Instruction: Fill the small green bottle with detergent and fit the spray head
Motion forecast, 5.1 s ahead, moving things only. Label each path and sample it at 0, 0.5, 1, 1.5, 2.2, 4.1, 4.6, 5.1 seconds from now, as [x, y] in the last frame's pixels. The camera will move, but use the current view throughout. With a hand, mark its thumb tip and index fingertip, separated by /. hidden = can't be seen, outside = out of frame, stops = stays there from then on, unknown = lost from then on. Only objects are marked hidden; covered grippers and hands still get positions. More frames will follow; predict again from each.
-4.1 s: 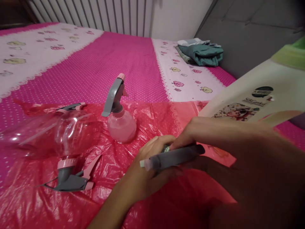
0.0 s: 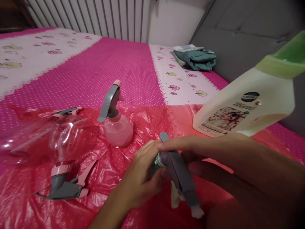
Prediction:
grey spray head with green trigger: [171, 153] [158, 149] [167, 160] [166, 150] [164, 166] hidden [189, 179] [156, 165]
small green bottle: [155, 167] [161, 173] [157, 173] [160, 171] [159, 172] [158, 170] [156, 170] hidden
left hand: [173, 166]/[173, 161] [179, 182]/[177, 161] [176, 170]/[176, 153] [177, 167]/[182, 165] [176, 168]/[179, 155] [178, 167]/[172, 166] [172, 167]/[174, 161] [174, 167]/[172, 167]

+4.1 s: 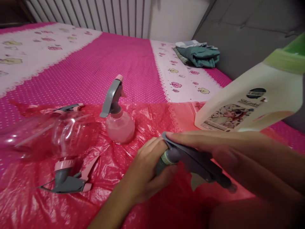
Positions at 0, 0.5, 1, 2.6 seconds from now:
grey spray head with green trigger: hidden [194, 174] [159, 160] [181, 171]
left hand: [181, 163]/[175, 162] [175, 163]/[177, 158] [176, 163]/[175, 163] unknown

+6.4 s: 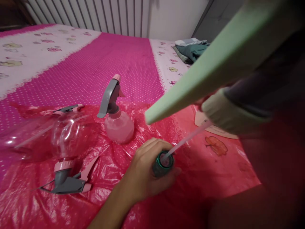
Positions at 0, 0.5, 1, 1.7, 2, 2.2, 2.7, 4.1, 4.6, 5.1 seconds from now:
grey spray head with green trigger: hidden hidden [162, 159] [165, 156] [165, 159] [170, 158] [164, 156] [172, 159] [171, 169] [182, 151]
small green bottle: [162, 165] [162, 165] hidden hidden hidden hidden hidden [161, 169] [160, 173] [166, 173]

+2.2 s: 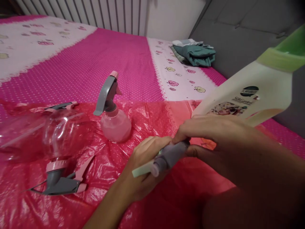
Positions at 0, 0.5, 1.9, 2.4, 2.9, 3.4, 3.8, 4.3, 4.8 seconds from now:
grey spray head with green trigger: [168, 156] [162, 154] [169, 157] [169, 167] [179, 149] [177, 147] [179, 138] [181, 137] [175, 153]
small green bottle: hidden hidden [158, 168] [157, 172] [163, 172] [163, 167] [141, 174] [140, 173] [158, 168]
left hand: [172, 157]/[177, 150] [172, 157]/[173, 145] [174, 168]/[180, 162] [177, 172]/[177, 163] [177, 190]/[163, 145] [176, 184]/[153, 157] [172, 169]/[163, 160] [173, 162]/[173, 157] [179, 158]/[178, 158]
right hand: [180, 143]/[178, 148] [173, 141]/[173, 148] [168, 158]/[156, 161] [168, 171]/[160, 166] [171, 160]/[177, 156] [165, 165]/[170, 154] [166, 165]/[181, 148] [173, 164]/[181, 141] [183, 138]/[163, 121]

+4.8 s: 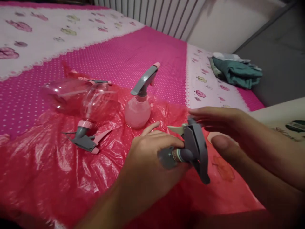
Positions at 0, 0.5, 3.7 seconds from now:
grey spray head with green trigger: [194, 146] [200, 147] [197, 157]
small green bottle: [167, 157] [170, 157] [170, 150]
left hand: [191, 157]/[192, 156] [185, 163]/[192, 159] [187, 153]/[184, 151]
right hand: [209, 136]/[193, 114] [200, 152]/[183, 150] [193, 147]/[180, 140]

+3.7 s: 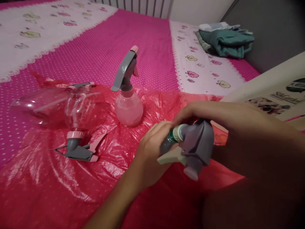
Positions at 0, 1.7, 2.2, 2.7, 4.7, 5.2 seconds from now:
grey spray head with green trigger: [196, 145] hidden [179, 113] [183, 114] hidden [200, 136]
small green bottle: [168, 142] [168, 145] [172, 146] [171, 145] [172, 151] [172, 154]
left hand: [186, 141]/[182, 140] [181, 142]/[178, 144] [184, 139]/[180, 130] [186, 142]/[185, 123] [200, 157]/[190, 151] [192, 156]/[189, 153]

